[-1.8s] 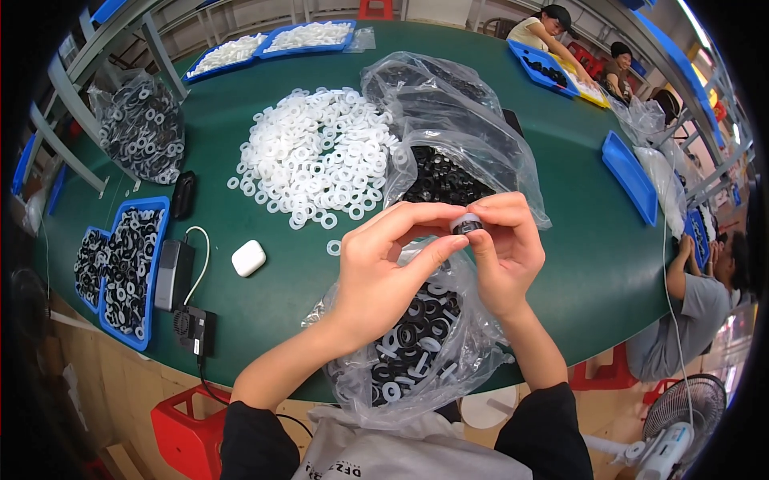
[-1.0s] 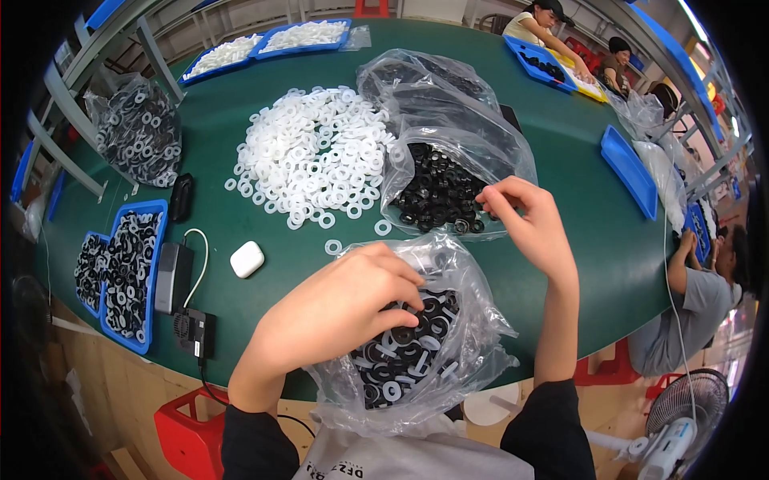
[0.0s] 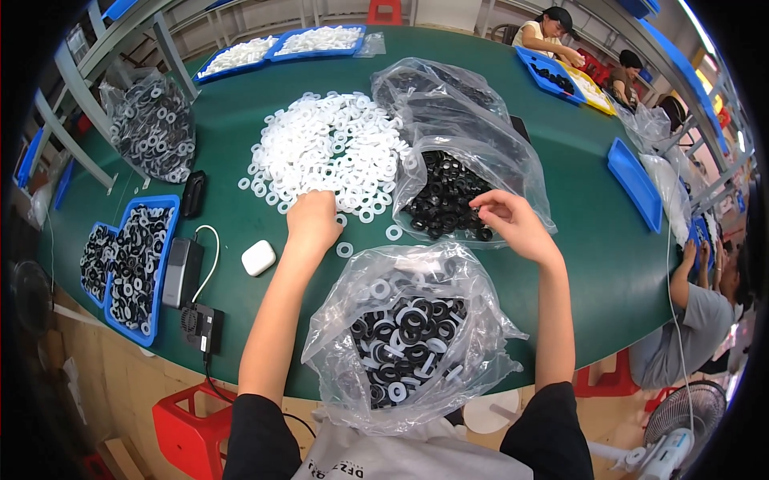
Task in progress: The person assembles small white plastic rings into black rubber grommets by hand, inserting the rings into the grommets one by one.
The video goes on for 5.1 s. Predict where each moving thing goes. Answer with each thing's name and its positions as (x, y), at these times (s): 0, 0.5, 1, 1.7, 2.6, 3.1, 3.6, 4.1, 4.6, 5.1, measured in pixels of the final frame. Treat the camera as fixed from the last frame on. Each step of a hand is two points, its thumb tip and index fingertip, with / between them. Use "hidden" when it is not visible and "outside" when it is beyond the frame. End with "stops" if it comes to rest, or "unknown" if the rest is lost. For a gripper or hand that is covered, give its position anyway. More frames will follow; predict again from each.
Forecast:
white plastic ring: hidden (411, 192) (425, 198) (441, 210) (433, 213) hidden hidden hidden hidden hidden
black rubber grommet: (484, 212) (469, 213) (463, 210) (448, 212) (437, 219) hidden hidden hidden hidden hidden
white plastic ring: hidden hidden hidden hidden hidden hidden hidden (387, 194) (424, 204) (422, 209)
black rubber grommet: hidden hidden hidden hidden hidden hidden hidden (459, 204) (467, 213) (468, 226)
left hand: (333, 225)/(329, 214) (403, 192)/(411, 180) (420, 199)/(430, 183) (442, 219)/(450, 194) (442, 222)/(447, 201) (453, 299)/(453, 279) (343, 213)/(340, 196) (387, 195)/(395, 184) (415, 201)/(422, 191) (429, 215)/(430, 201)
right hand: (481, 214)/(475, 209) (485, 205)/(468, 197) (474, 219)/(470, 186) (449, 232)/(464, 200) (449, 244)/(467, 210) (487, 215)/(488, 212) (480, 220)/(486, 213) (470, 205)/(455, 191) (480, 211)/(458, 196) (464, 238)/(465, 213)

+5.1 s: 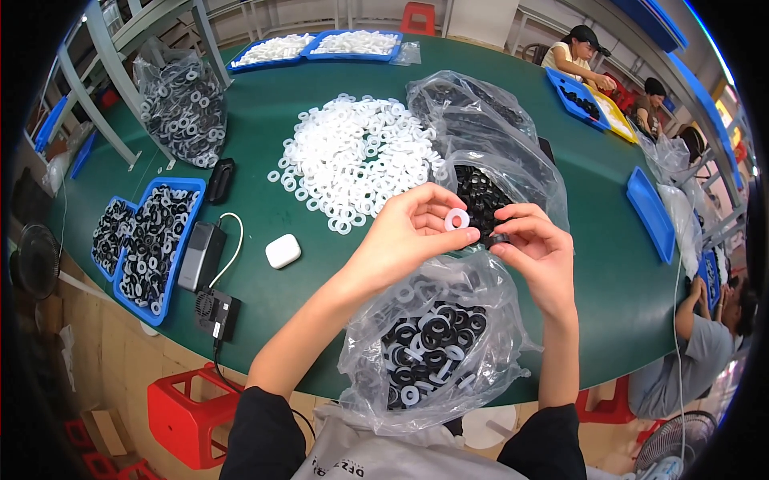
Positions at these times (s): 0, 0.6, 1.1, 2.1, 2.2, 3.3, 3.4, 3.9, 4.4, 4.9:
white plastic ring: (457, 220) (488, 231) (493, 241) hidden hidden hidden hidden hidden hidden hidden
white plastic ring: hidden hidden hidden hidden hidden (452, 230) (459, 235) (479, 234) (486, 238) (457, 229)
black rubber grommet: hidden hidden hidden hidden hidden (487, 238) (488, 240) (487, 237) (492, 240) (459, 235)
left hand: (463, 226)/(464, 213) (484, 234)/(488, 222) (489, 262)/(499, 233) (400, 211)/(400, 204) (387, 220)/(388, 209) (447, 212)/(457, 216) (454, 216)/(464, 220) (480, 244)/(484, 222) (488, 258)/(490, 222) (468, 245)/(472, 230)
right hand: (493, 251)/(497, 227) (489, 243)/(501, 232) (495, 249)/(511, 233) (504, 242)/(508, 233) (506, 238)/(510, 230) (501, 243)/(488, 206) (500, 249)/(488, 211) (485, 255)/(500, 223) (487, 259)/(504, 228) (593, 227)/(565, 320)

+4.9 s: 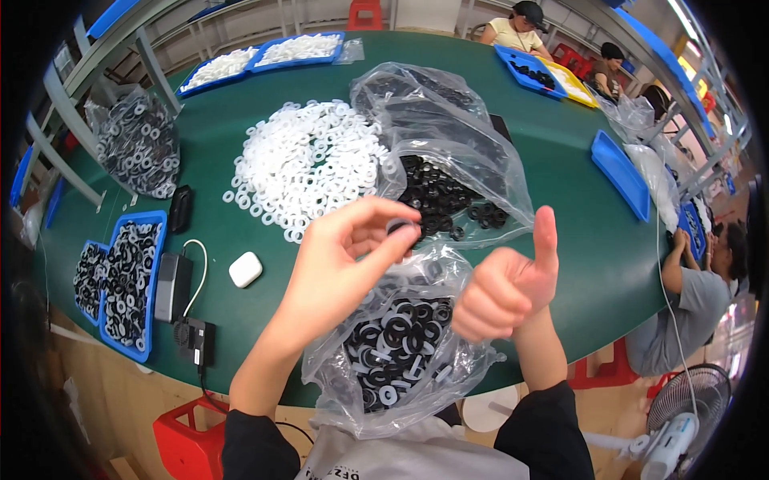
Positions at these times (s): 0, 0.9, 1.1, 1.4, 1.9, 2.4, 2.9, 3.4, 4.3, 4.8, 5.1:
white plastic ring: hidden hidden hidden hidden hidden hidden hidden hidden (407, 197) (420, 212) (420, 214)
black rubber grommet: hidden hidden hidden hidden hidden hidden hidden (465, 207) (448, 236) (452, 231) (457, 226)
left hand: (410, 239)/(414, 222) (426, 335)/(454, 310) (465, 341)/(486, 289) (475, 346)/(488, 318) (476, 331)/(479, 316) (335, 182)/(340, 211) (336, 246)/(339, 238) (359, 220)/(353, 209) (396, 197)/(403, 180) (409, 212)/(418, 194) (412, 216)/(421, 195)
right hand: (547, 198)/(528, 303) (537, 265)/(543, 389) (492, 276)/(518, 392) (478, 289)/(504, 398) (469, 296)/(498, 404) (471, 210)/(464, 266) (454, 235)/(466, 224) (476, 196)/(450, 208) (442, 264)/(440, 221) (443, 251)/(443, 212) (449, 246)/(445, 206)

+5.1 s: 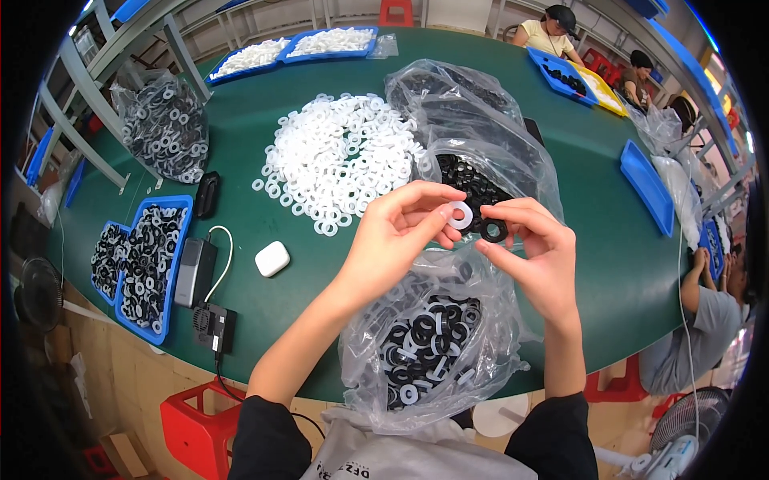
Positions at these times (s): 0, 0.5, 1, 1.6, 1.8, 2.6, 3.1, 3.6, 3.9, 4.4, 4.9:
white plastic ring: (458, 215) (457, 207) (471, 223) (471, 232) (461, 257) hidden hidden hidden hidden hidden hidden
black rubber grommet: (494, 229) (481, 234) (477, 233) (477, 236) (467, 259) hidden hidden hidden hidden hidden hidden
white plastic ring: (361, 251) (361, 251) (361, 251) (361, 251) (361, 251) (361, 251) (365, 250) (375, 229) (437, 217) (454, 234) (454, 233)
black rubber grommet: hidden hidden hidden hidden hidden hidden (502, 203) (522, 198) (490, 214) (466, 237) (462, 235)
left hand: (451, 216)/(459, 195) (454, 211)/(465, 203) (458, 220)/(479, 217) (473, 247)/(478, 215) (451, 268)/(458, 246) (376, 215)/(372, 208) (365, 259)/(365, 241) (375, 237)/(370, 226) (434, 232)/(438, 200) (447, 242)/(459, 221) (444, 241)/(453, 223)
right hand: (484, 249)/(483, 209) (468, 248)/(481, 217) (465, 244)/(483, 214) (471, 247)/(486, 216) (489, 237)/(492, 207) (501, 221)/(507, 215) (512, 203)/(501, 205) (536, 194)/(506, 178) (483, 231)/(488, 196) (465, 252)/(468, 220) (459, 251)/(467, 212)

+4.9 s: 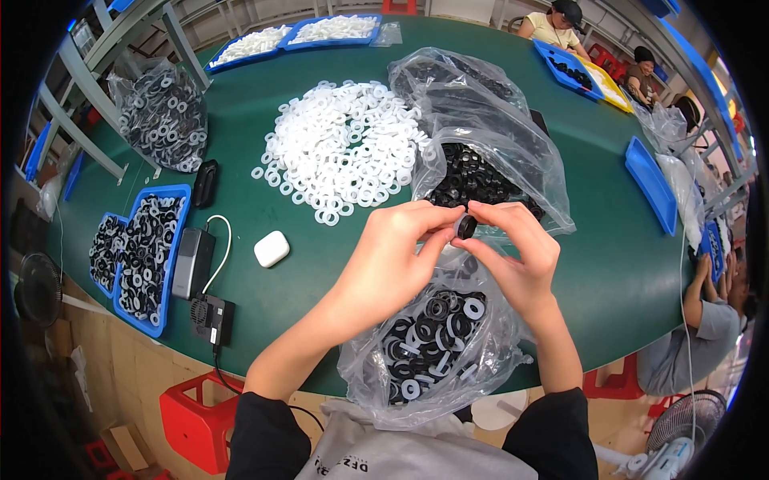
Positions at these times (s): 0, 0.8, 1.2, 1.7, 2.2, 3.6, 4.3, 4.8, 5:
white plastic ring: hidden hidden hidden (361, 189) (442, 190) (462, 220) (459, 230) hidden hidden
black rubber grommet: hidden hidden (516, 214) (494, 213) (487, 199) (470, 221) (466, 230) stops
left hand: (449, 233)/(458, 214) (435, 260)/(444, 245) (340, 203)/(344, 198) (366, 197)/(359, 183) (429, 185)/(441, 183) (454, 213)/(475, 187) (450, 219)/(475, 190) (449, 224)/(463, 194) (454, 221)/(462, 188)
right hand: (464, 244)/(473, 203) (525, 225)/(521, 215) (519, 221)/(519, 206) (492, 218)/(497, 210) (480, 213)/(493, 182) (461, 237)/(476, 209) (461, 246)/(468, 218) (463, 253)/(465, 226) (459, 251)/(463, 224)

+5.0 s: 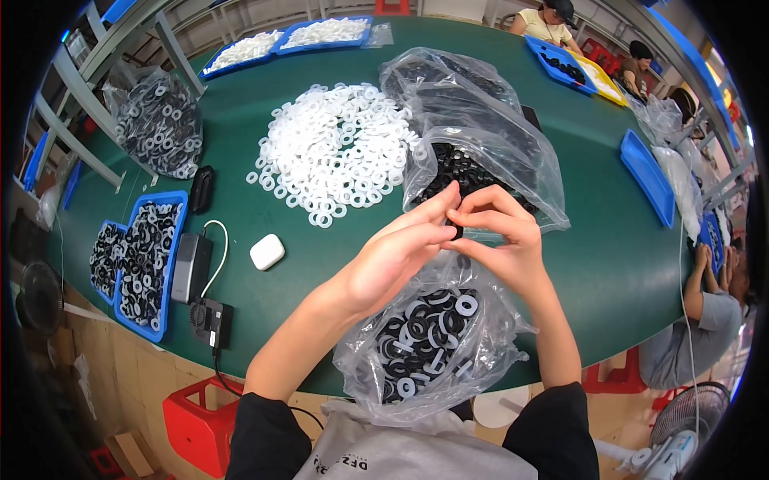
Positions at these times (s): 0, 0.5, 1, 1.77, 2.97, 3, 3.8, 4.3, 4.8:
white plastic ring: hidden hidden hidden (397, 181) (446, 202) (448, 204) (481, 223) hidden hidden
black rubber grommet: hidden hidden hidden hidden (480, 221) (479, 219) (490, 228) (465, 309) hidden
left hand: (442, 218)/(452, 186) (362, 202)/(356, 188) (350, 205)/(346, 193) (385, 176)/(401, 174) (437, 202)/(444, 191) (439, 204)/(446, 192) (468, 264)/(479, 211) (355, 176)/(350, 165) (374, 201)/(370, 192)
right hand: (450, 248)/(453, 221) (469, 317)/(454, 290) (519, 219)/(517, 211) (517, 212)/(513, 207) (464, 240)/(476, 202) (462, 239)/(476, 202) (465, 241)/(492, 210) (469, 321)/(457, 286) (524, 220)/(522, 214)

